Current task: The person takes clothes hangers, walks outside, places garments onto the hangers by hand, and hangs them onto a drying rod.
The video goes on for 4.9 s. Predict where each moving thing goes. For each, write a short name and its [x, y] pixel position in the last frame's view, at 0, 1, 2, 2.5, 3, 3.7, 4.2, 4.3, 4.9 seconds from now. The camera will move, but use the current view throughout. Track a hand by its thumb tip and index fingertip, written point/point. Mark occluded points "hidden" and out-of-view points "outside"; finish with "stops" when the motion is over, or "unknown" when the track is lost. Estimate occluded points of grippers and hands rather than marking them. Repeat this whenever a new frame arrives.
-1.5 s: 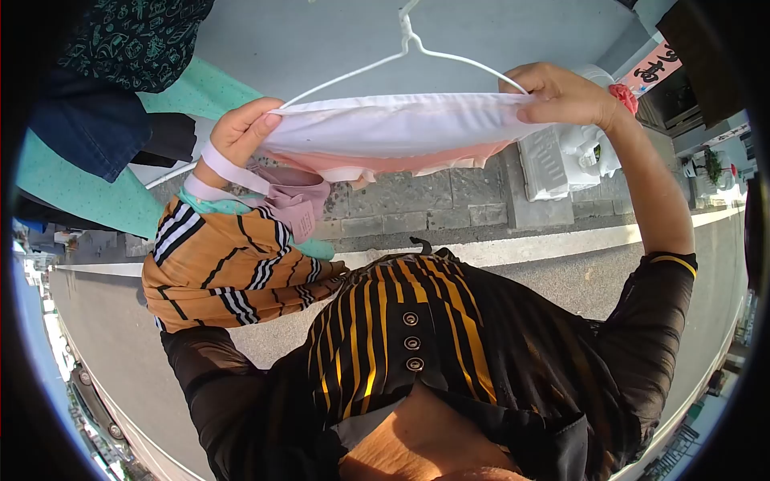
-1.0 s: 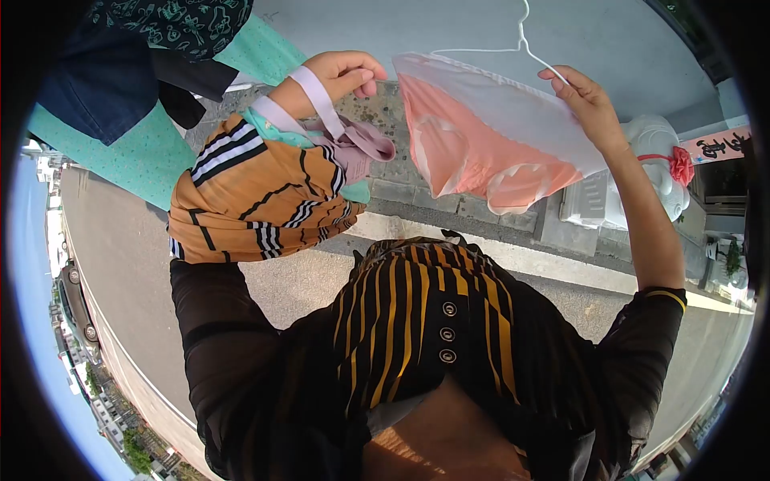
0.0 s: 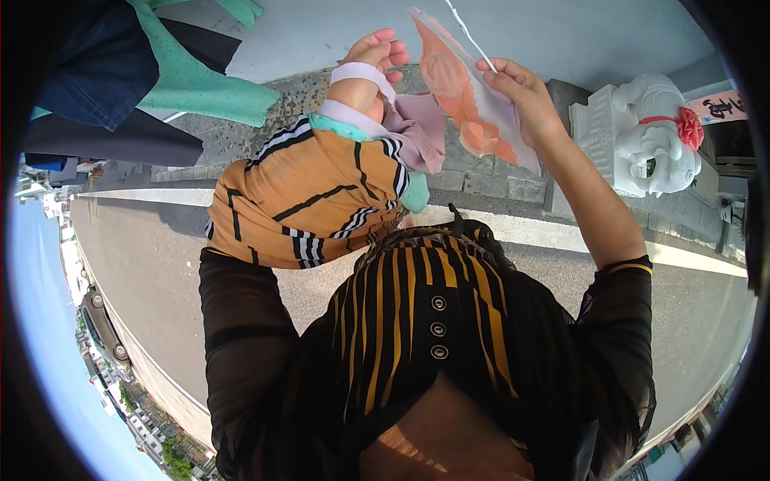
white wire hanger: [473, 46] [523, 20] [480, 78] [492, 109] [510, 176] [504, 181] [429, 104] [441, 108] [429, 95]
peach and white underpants: [472, 102] [545, 70] [495, 105] [501, 127] [494, 181] [494, 189] [453, 133] [458, 131] [454, 122]
pink bra: [417, 130] [441, 104] [431, 113] [442, 113] [443, 147] [453, 142] [538, 122] [530, 130] [528, 126]
orange striped polo shirt: [307, 198] [293, 235] [340, 207] [326, 212] [312, 242] [307, 245] [318, 252] [319, 253] [314, 247]
mint green patterned shirt: [349, 127] [354, 200] [385, 165] [361, 166] [343, 197] [337, 203] [364, 203] [366, 204] [382, 206]
left hand: [395, 47]/[398, 39] [381, 151]/[391, 159] [436, 127]/[428, 113] [427, 133]/[431, 101] [418, 179]/[434, 167] [411, 182]/[435, 152] [368, 158]/[375, 142] [373, 157]/[381, 144] [362, 148]/[367, 132]
right hand: [489, 77]/[477, 65] [539, 11]/[532, 15] [451, 85]/[454, 81] [437, 125]/[435, 120] [570, 219]/[554, 222] [478, 57]/[450, 72] [565, 64]/[554, 80] [550, 65]/[535, 74] [545, 118]/[541, 116]

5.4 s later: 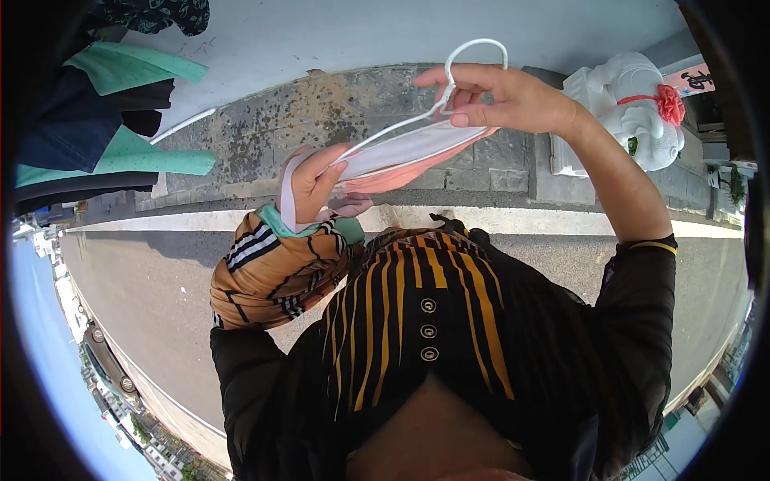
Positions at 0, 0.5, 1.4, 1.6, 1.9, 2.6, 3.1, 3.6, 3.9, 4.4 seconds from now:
white wire hanger: [431, 120] [413, 90] outside outside outside hidden hidden hidden hidden hidden
peach and white underpants: [409, 156] [425, 140] [435, 68] [421, 65] [387, 50] hidden hidden hidden hidden hidden
pink bra: [351, 202] [450, 166] [295, 125] [265, 184] [244, 294] [174, 53] hidden hidden hidden hidden
orange striped polo shirt: [277, 271] [243, 223] [226, 235] [206, 240] [215, 273] [215, 261] [218, 257] [220, 260] [227, 256] [266, 206]
mint green patterned shirt: [289, 226] [264, 159] [228, 173] [210, 175] [233, 212] [224, 215] [217, 210] [219, 211] [229, 205] [317, 161]
left hand: [341, 165]/[348, 149] [359, 172]/[362, 175] [273, 76]/[279, 64] [286, 82]/[304, 85] [246, 79]/[276, 89] [234, 131]/[239, 113] [230, 136]/[237, 122] [227, 141]/[234, 125] [247, 142]/[255, 128] [367, 175]/[378, 165]
right hand: [459, 106]/[439, 87] [422, 69]/[410, 81] outside outside unknown

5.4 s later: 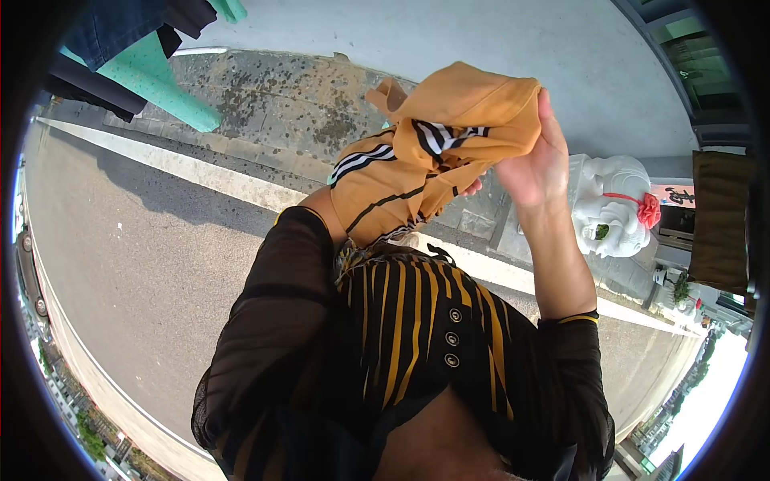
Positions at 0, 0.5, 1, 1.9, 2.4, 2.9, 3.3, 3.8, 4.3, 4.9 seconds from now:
orange striped polo shirt: [433, 144] [518, 146] [473, 170] [503, 188] [502, 180] [344, 178] [315, 136] [351, 142] [449, 169] [486, 174]
mint green patterned shirt: [343, 166] [300, 210] [306, 214] [277, 240] [260, 213] [204, 231] [214, 237] [223, 234] [287, 247] [238, 263]
white wire hanger: hidden hidden hidden hidden hidden hidden hidden [626, 51] [624, 222] [534, 117]
left hand: [486, 203]/[492, 207] [402, 135]/[411, 109] [439, 78]/[470, 98] [414, 138]/[420, 118] [424, 151]/[434, 142] [350, 57]/[387, 69] [312, 75]/[336, 71] [346, 70]/[366, 75] [480, 79]/[485, 68] [362, 48]/[362, 37]
right hand: [544, 92]/[510, 79] [639, 98]/[610, 66] [606, 168]/[588, 152] [597, 140]/[590, 117] [614, 110]/[607, 81] unknown

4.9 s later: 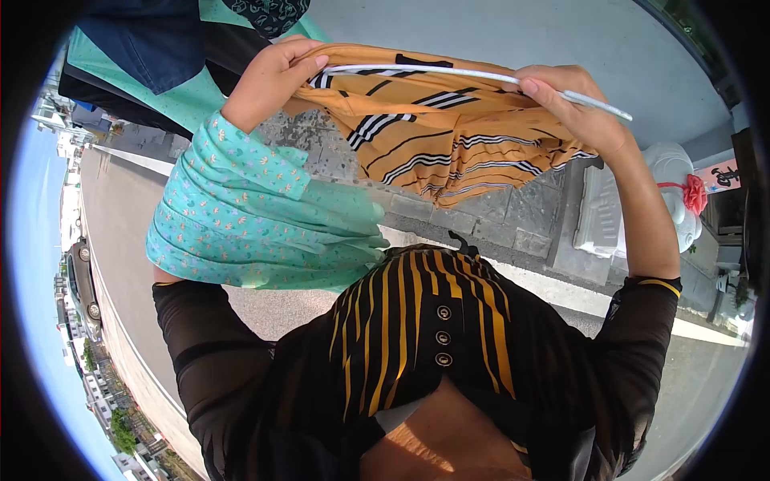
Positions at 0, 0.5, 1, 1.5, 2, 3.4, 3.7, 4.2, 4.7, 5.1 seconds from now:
orange striped polo shirt: [439, 126] [459, 138] [471, 137] [466, 108] [486, 85] [641, 97] [698, 101] hidden hidden hidden
mint green patterned shirt: [253, 210] [292, 160] [293, 158] [305, 175] [314, 179] [378, 148] [400, 116] [387, 122] [387, 119] [399, 128]
white wire hanger: [481, 75] [502, 91] [529, 108] [481, 60] outside [637, 55] hidden hidden hidden hidden
left hand: [325, 58]/[331, 52] [414, 72]/[429, 65] [408, 38]/[415, 30] [365, 43]/[362, 36] [323, 25]/[326, 21] [503, 40]/[493, 52] [538, 12]/[535, 4] [524, 60]/[526, 63] [518, 56]/[523, 62] [522, 57]/[529, 69]
right hand: [524, 85]/[514, 89] [512, 98]/[514, 106] [559, 112]/[524, 118] [566, 106]/[567, 105] [591, 123]/[584, 120] [713, 108]/[713, 102] unknown

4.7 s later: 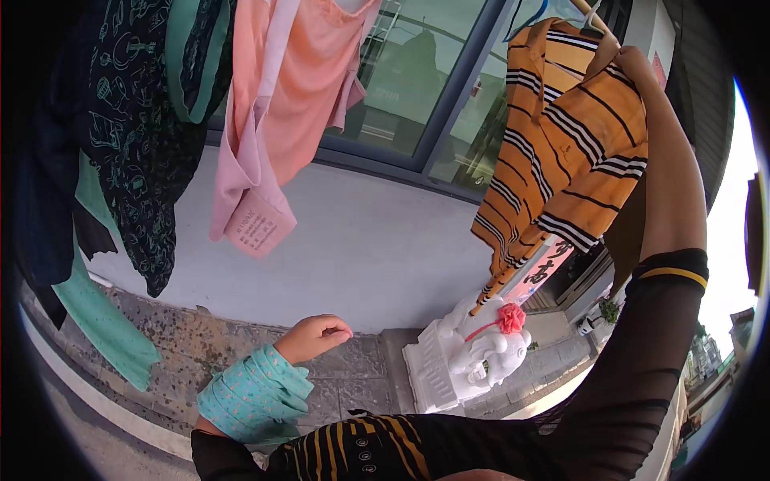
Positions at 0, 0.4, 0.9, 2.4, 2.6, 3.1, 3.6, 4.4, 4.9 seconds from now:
orange striped polo shirt: [559, 156] [545, 211] [523, 383] [297, 398] stops
mint green patterned shirt: [256, 397] [263, 399] [327, 413] [280, 444] [256, 454] [208, 414] [189, 447] [347, 411] [342, 398]
left hand: [345, 335]/[348, 335] [347, 333]/[352, 339] [418, 366]/[420, 371] [349, 411]/[350, 411] [316, 410]/[322, 408] [173, 419]/[189, 408] [134, 442]/[162, 444] [277, 426]/[278, 410] [236, 362]/[241, 352]
right hand: [612, 54]/[617, 56] [636, 136]/[625, 138] [537, 288]/[523, 295] [239, 407]/[254, 413] [210, 448]/[223, 442] [279, 361]/[259, 359] [357, 335]/[328, 332] [420, 353]/[360, 364] [491, 262]/[469, 251]

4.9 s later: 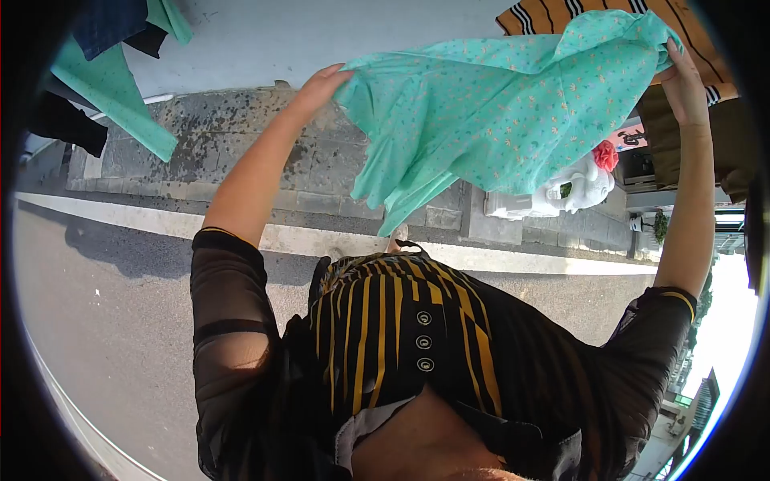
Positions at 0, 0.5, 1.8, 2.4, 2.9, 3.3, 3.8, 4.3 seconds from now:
mint green patterned shirt: [499, 114] [374, 129] [635, 97] [588, 39] [613, 16] [499, 144] [489, 181] [437, 185]
blue wire hanger: hidden hidden hidden hidden hidden [560, 71] [492, 143] [425, 127]
left hand: [353, 72]/[356, 69] [176, 46]/[218, 56] [691, 83]/[658, 66] unknown
right hand: [674, 45]/[656, 27] [597, 71]/[587, 93] unknown

